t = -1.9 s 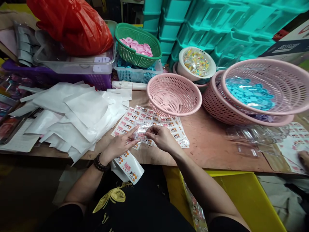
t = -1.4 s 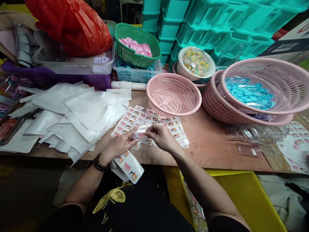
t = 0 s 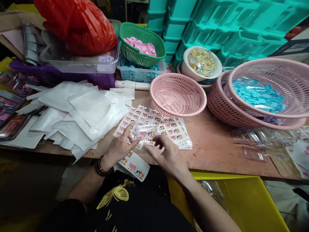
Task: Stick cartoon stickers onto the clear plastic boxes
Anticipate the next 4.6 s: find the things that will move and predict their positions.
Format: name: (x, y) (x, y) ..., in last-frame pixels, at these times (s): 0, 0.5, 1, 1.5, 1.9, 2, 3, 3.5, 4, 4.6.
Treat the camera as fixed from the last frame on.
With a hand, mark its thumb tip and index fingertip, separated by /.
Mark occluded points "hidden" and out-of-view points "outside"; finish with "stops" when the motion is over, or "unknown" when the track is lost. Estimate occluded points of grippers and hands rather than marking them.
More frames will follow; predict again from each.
mostly used sticker sheet with white backing: (133, 166) (137, 161) (140, 159) (143, 160) (142, 159) (141, 158) (143, 158) (143, 153) (164, 158) (172, 163)
clear plastic box: (146, 130) (146, 130) (146, 130) (146, 131) (145, 130) (145, 130) (147, 129) (153, 131) outside hidden
left hand: (138, 139)/(134, 123) (140, 151)/(140, 147) (144, 151)/(142, 150) (145, 149)/(142, 149) (145, 147)/(143, 146) (145, 147)/(143, 145) (146, 145)/(143, 144) (141, 142)/(142, 137) (161, 140)/(156, 138) (163, 147)/(158, 145)
right hand: (144, 145)/(150, 141) (141, 153)/(144, 151) (150, 153)/(144, 154) (150, 120)/(155, 121) (148, 121)/(150, 120) (148, 121)/(149, 120) (153, 119)/(154, 115) (165, 133)/(158, 120) outside/(225, 224) (183, 166)/(182, 149)

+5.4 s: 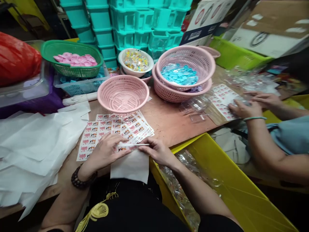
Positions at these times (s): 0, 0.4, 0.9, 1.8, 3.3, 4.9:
mostly used sticker sheet with white backing: (130, 161) (125, 161) (110, 168) (110, 166) (104, 166) (120, 160)
clear plastic box: (197, 117) (204, 117) (127, 138) (104, 140) (102, 138) hidden
left hand: (130, 151)/(128, 143) (122, 152)/(119, 155) (103, 165)/(105, 164) (109, 158)/(110, 154) (101, 157)/(102, 158) (122, 158)/(120, 149)
right hand: (137, 148)/(139, 150) (206, 112)/(204, 115) (130, 131)/(137, 135) (114, 155)/(118, 154) (96, 132)/(105, 134) unknown

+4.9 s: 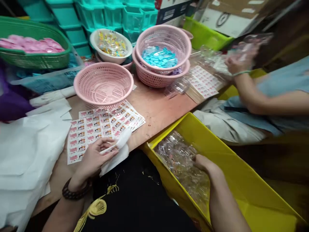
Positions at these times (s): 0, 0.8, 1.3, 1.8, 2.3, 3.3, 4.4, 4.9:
mostly used sticker sheet with white backing: (117, 152) (116, 155) (55, 164) outside outside outside outside hidden
clear plastic box: hidden hidden (174, 89) (150, 113) (119, 130) (104, 134) (105, 134) (139, 136)
left hand: (118, 150)/(114, 142) (113, 140)/(112, 145) unknown

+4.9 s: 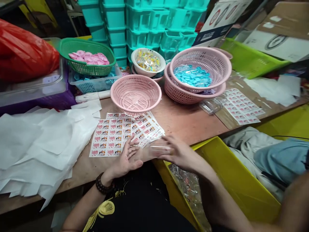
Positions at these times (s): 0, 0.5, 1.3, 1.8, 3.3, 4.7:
full cartoon sticker sheet: hidden hidden (150, 126) (150, 126) (135, 144) (133, 173)
clear plastic box: hidden hidden hidden (136, 131) (112, 136) hidden
left hand: (140, 158)/(134, 136) (137, 155)/(139, 148) (117, 147)/(117, 144) (127, 135)/(124, 127) (110, 131)/(109, 130) (131, 151)/(133, 154)

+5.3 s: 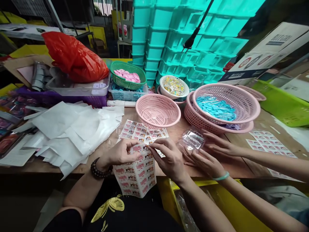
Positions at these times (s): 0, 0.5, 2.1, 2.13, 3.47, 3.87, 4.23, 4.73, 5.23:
full cartoon sticker sheet: (136, 171) (120, 173) (100, 177) (99, 177) (122, 185) (145, 170) (145, 169) (139, 165) (137, 167)
clear plastic box: hidden hidden (132, 136) (132, 136) (155, 151) (196, 219) hidden hidden hidden
left hand: (143, 155)/(145, 154) (122, 157)/(124, 153) unknown
right hand: (151, 147)/(147, 146) (136, 154)/(132, 155) (148, 136)/(149, 135) (146, 136)/(148, 136) (155, 158)/(158, 144) (198, 225)/(199, 215) (153, 157)/(154, 157) (149, 156)/(150, 156) (150, 152)/(145, 151)

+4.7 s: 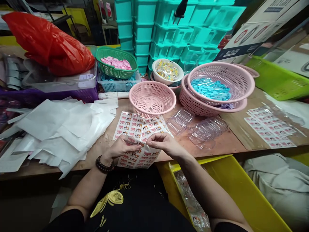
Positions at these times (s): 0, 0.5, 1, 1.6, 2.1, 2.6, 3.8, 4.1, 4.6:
full cartoon sticker sheet: (138, 155) (136, 156) (141, 157) (110, 135) stops
clear plastic box: (180, 121) (180, 121) (180, 121) (180, 121) (177, 123) (176, 136) (139, 136) (135, 136) (135, 135)
small cartoon sticker: hidden hidden hidden (187, 100) (189, 107) (198, 131) (151, 148) (137, 151) (137, 150)
left hand: (143, 147)/(143, 145) (143, 142)/(143, 139) (145, 143)/(141, 136) (115, 121)/(103, 108) (162, 122)/(162, 119) (163, 124)/(161, 115) (135, 127)/(132, 119) (129, 154)/(127, 139) (132, 154)/(130, 143)
right hand: (146, 144)/(148, 144) (147, 141)/(143, 140) (140, 140)/(139, 140) (181, 118)/(185, 103) (184, 127)/(187, 111) (172, 144)/(195, 135) (156, 146)/(156, 148) (141, 147)/(145, 151) (139, 146)/(143, 150)

